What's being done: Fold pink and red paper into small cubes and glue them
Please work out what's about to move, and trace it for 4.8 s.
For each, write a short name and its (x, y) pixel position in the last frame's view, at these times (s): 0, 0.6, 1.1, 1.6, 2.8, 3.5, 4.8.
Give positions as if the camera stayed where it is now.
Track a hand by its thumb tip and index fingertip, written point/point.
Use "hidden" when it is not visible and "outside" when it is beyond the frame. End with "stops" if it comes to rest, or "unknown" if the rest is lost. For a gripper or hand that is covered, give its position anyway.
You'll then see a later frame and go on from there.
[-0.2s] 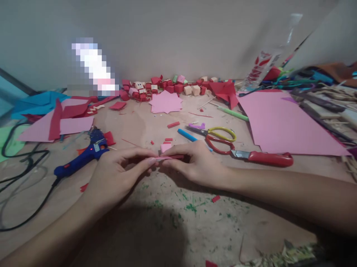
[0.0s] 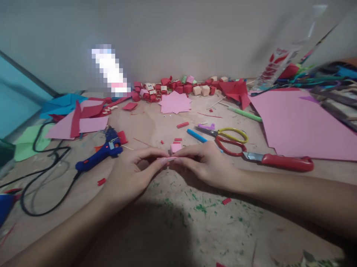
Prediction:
narrow pink paper strip: (171, 159) (169, 153) (166, 150) (168, 152) (170, 164) (170, 161) (169, 155)
left hand: (170, 158)/(172, 158) (162, 153)/(166, 157) (161, 150)/(163, 154) (161, 151)/(164, 154) (170, 164)/(174, 171) (167, 160)/(169, 169) (166, 152)/(168, 158)
right hand: (173, 159)/(171, 167) (175, 156)/(168, 158) (180, 150)/(177, 155) (175, 154)/(170, 155) (171, 167)/(169, 172) (175, 162)/(176, 171) (175, 159)/(169, 169)

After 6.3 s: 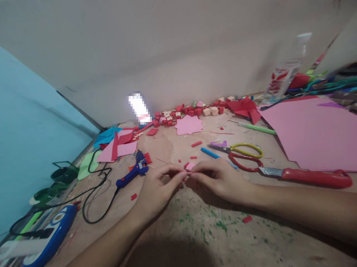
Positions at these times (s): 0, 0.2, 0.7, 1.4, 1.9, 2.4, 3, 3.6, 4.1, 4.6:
narrow pink paper strip: (187, 174) (189, 175) (189, 176) (189, 181) (188, 182) (188, 178) (192, 185) stops
left hand: (186, 173)/(188, 177) (188, 176)/(190, 178) (187, 177)/(192, 178) (190, 179)/(191, 179) (190, 180)/(190, 181) (187, 178)/(191, 178) (193, 182)/(191, 180) (190, 183)/(189, 189) (193, 185)/(190, 184) (196, 191)/(190, 187)
right hand: (191, 175)/(189, 183) (193, 174)/(191, 182) (193, 176)/(191, 184) (191, 179)/(190, 184) (190, 180)/(186, 187) (191, 178)/(189, 183) (193, 181)/(193, 188) (191, 181)/(190, 189) (193, 183)/(193, 192) (194, 188)/(192, 192)

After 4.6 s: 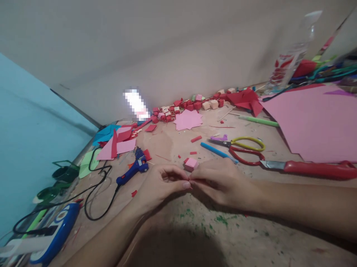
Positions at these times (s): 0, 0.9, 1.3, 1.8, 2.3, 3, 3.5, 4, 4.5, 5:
narrow pink paper strip: (190, 180) (186, 184) (189, 188) (190, 187) (190, 186) (188, 178) (192, 183) (192, 178) (193, 182) (196, 182)
left hand: (195, 186)/(190, 182) (190, 178)/(189, 176) (191, 180)/(190, 178) (189, 178)/(187, 184) (191, 179)/(187, 180) (190, 179)/(190, 176) (190, 176)/(187, 175) (191, 180)/(194, 172) (187, 178)/(192, 180) (189, 182)/(195, 182)
right hand: (193, 183)/(192, 187) (194, 178)/(192, 182) (194, 179)/(194, 184) (193, 180)/(193, 190) (190, 187)/(194, 193) (188, 183)/(193, 186) (188, 182)/(192, 188) (188, 175)/(190, 180) (185, 177)/(193, 185) (189, 177)/(195, 183)

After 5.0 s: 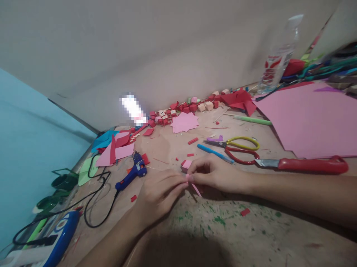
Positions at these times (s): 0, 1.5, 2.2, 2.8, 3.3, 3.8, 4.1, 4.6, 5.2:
narrow pink paper strip: (192, 183) (184, 178) (185, 179) (185, 178) (184, 179) (182, 174) (182, 176) (184, 176) (184, 179)
left hand: (185, 184)/(191, 184) (184, 173)/(185, 171) (184, 181)/(185, 183) (185, 179)/(183, 180) (185, 179)/(185, 181) (184, 180)/(184, 172) (180, 174)/(182, 177) (184, 176)/(182, 175) (182, 176)/(179, 174)
right hand: (185, 179)/(191, 185) (185, 181)/(183, 188) (187, 177)/(186, 185) (187, 179)/(183, 186) (186, 178)/(182, 184) (187, 173)/(185, 178) (186, 175)/(184, 178) (184, 175)/(183, 177) (183, 181)/(180, 178)

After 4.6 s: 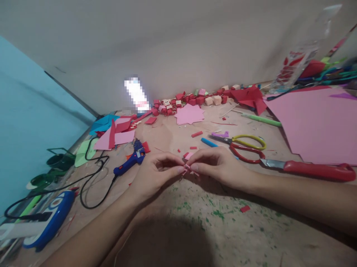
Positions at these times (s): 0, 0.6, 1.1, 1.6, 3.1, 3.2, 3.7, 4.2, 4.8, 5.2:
left hand: (188, 168)/(186, 167) (186, 167)/(183, 165) (184, 161)/(181, 161) (187, 165)/(184, 163) (187, 165)/(186, 160) (186, 164)/(184, 160) (189, 166)/(187, 163) (188, 166)/(186, 163) (186, 165)/(184, 161) (191, 174)/(190, 167)
right hand: (188, 167)/(187, 169) (187, 173)/(184, 169) (191, 166)/(190, 168) (189, 170)/(185, 174) (190, 167)/(187, 171) (191, 167)/(185, 171) (192, 171)/(191, 177) (189, 168)/(192, 171) (191, 169)/(187, 174) (191, 168)/(190, 171)

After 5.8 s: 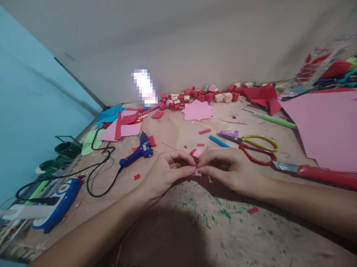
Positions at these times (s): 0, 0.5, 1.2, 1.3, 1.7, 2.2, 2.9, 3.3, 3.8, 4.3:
narrow pink paper strip: (196, 171) (198, 171) (198, 175) (199, 176) (197, 168) (195, 165) (196, 168) (195, 166) stops
left hand: (200, 170)/(196, 166) (201, 172)/(199, 169) (198, 173)/(206, 173) (200, 175)/(205, 177) (193, 168)/(198, 171) (190, 163)/(194, 167) (191, 163)/(194, 167) (193, 164)/(196, 168) (193, 165)/(197, 166) (192, 167)/(196, 166)
right hand: (198, 169)/(199, 173) (199, 168)/(200, 172) (201, 168)/(202, 173) (202, 168)/(202, 174) (198, 167)/(198, 166) (198, 163)/(197, 166) (194, 164)/(197, 170) (194, 165)/(200, 168) (196, 163)/(198, 161) (196, 159)/(200, 163)

